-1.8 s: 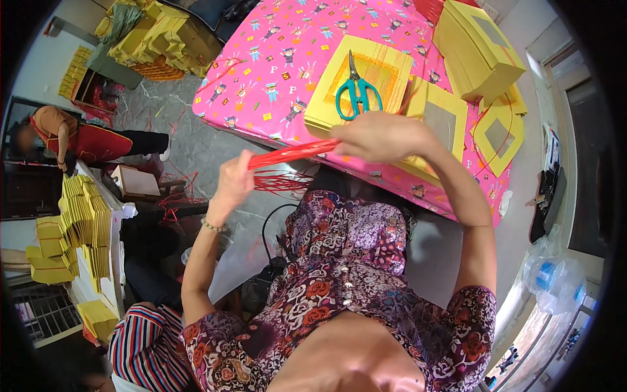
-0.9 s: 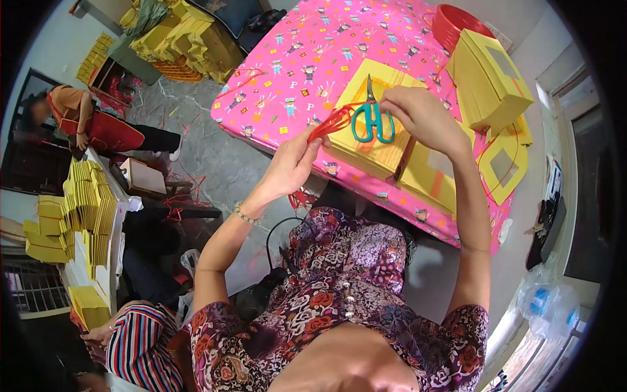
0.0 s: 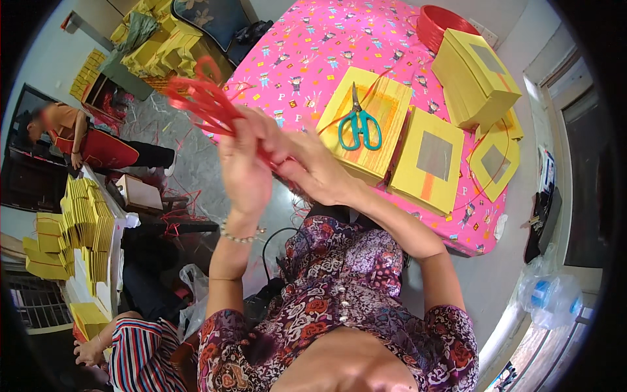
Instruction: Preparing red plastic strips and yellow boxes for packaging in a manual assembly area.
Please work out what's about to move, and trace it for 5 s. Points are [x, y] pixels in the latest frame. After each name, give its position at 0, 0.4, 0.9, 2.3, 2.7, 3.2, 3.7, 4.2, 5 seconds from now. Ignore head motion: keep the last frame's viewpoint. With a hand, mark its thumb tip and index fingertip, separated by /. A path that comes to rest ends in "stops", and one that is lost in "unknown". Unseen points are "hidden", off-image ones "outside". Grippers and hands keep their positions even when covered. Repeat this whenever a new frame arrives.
bundle of red plastic strips: [240, 129] [215, 198] [250, 199] [303, 178] [287, 165] [314, 182] [313, 178] [311, 151] [290, 144]
left hand: [242, 117]/[257, 124] [95, 158]/[107, 173] [129, 170]/[130, 169] [304, 180]/[308, 161] [214, 173]/[217, 166] [324, 195]/[323, 150] [311, 186]/[312, 174] [310, 160]/[319, 170] [259, 98]/[275, 116]
right hand: [276, 164]/[274, 139] [280, 224]/[284, 211] [322, 190]/[329, 188] [306, 180]/[313, 178] [370, 171]/[380, 176] [320, 188]/[330, 178] [353, 175]/[358, 167] [367, 131]/[371, 129] [301, 146]/[293, 127]

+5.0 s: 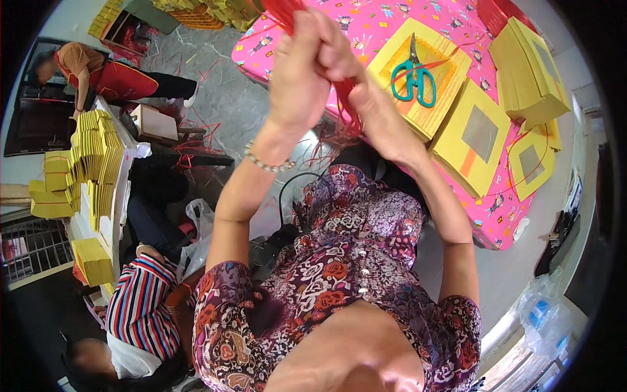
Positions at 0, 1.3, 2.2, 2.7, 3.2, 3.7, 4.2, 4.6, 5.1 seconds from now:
bundle of red plastic strips: [338, 78] [323, 114] [332, 120] [338, 115] [356, 132] [375, 108] [388, 87] [341, 84] [234, 112]
left hand: [310, 16]/[327, 41] [312, 121]/[324, 111] [294, 88]/[308, 77] [251, 89]/[250, 98] [316, 103]/[315, 81] [356, 119]/[361, 103] [389, 108]/[388, 86] [356, 85]/[365, 90] [86, 71]/[98, 83]
right hand: [352, 83]/[340, 62] [313, 139]/[323, 135] [344, 136]/[354, 132] [393, 145]/[398, 145] [386, 143]/[394, 137] [408, 124]/[412, 119] [401, 82]/[386, 74] [384, 90]/[364, 72] [329, 169]/[336, 164]

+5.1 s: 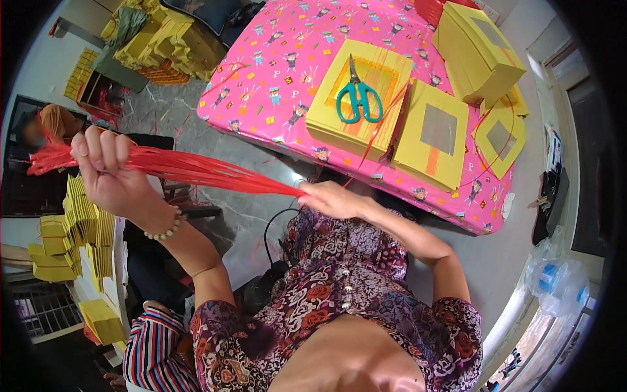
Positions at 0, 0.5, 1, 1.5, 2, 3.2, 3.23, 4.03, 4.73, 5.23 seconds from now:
bundle of red plastic strips: [201, 170] [272, 172] [267, 170] [300, 156] [303, 166] [320, 171] [323, 171] [321, 142] [319, 129] [226, 191]
left hand: [73, 147]/[85, 158] [259, 163]/[257, 147] [216, 154]/[213, 173] [190, 159]/[188, 155] [274, 163]/[278, 158] [301, 178]/[308, 166] [300, 179]/[307, 168] [325, 151]/[331, 159] [329, 135]/[334, 122] [130, 203]/[162, 203]
right hand: [301, 203]/[307, 197] [285, 181]/[300, 177] [316, 181]/[327, 182] [357, 162]/[368, 166] [325, 175]/[332, 173] [349, 179]/[356, 167] [353, 176]/[361, 165] [374, 125]/[376, 117] [330, 124]/[326, 114] [284, 197]/[284, 165]

